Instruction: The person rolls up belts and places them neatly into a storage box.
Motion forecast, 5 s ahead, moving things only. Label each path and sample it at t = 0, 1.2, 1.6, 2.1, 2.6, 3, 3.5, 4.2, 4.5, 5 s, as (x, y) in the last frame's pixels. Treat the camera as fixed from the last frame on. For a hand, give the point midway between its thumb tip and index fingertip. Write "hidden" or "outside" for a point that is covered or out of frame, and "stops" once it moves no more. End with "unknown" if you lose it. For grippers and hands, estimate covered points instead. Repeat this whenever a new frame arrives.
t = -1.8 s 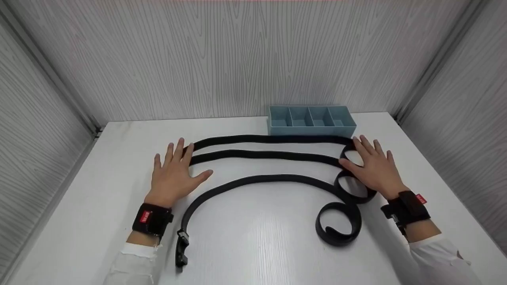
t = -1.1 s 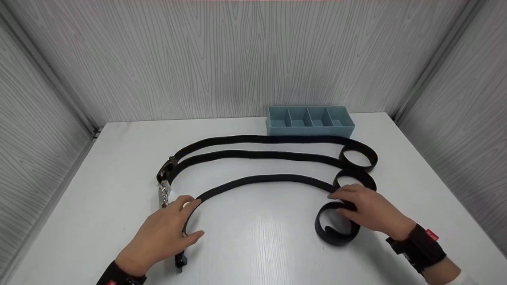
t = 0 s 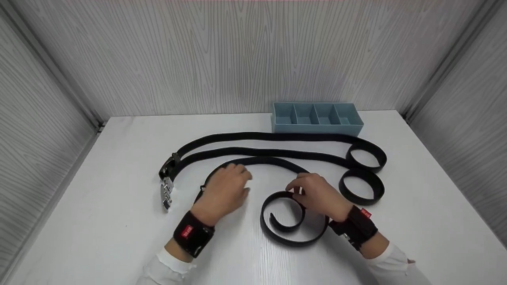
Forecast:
left hand: (245, 182) (279, 214) (279, 207) (276, 203) (273, 198) stops

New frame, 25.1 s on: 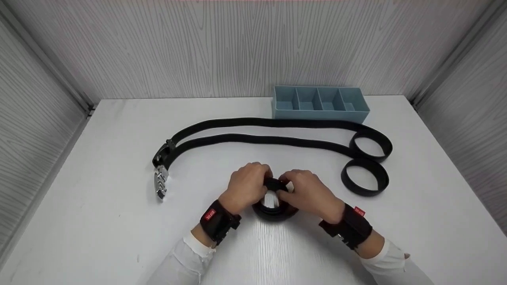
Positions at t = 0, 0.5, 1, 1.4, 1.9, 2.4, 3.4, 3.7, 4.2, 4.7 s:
black belt with metal buckle: (275, 193) (275, 202) (276, 203) (276, 204) (274, 202) (275, 204) (278, 202) stops

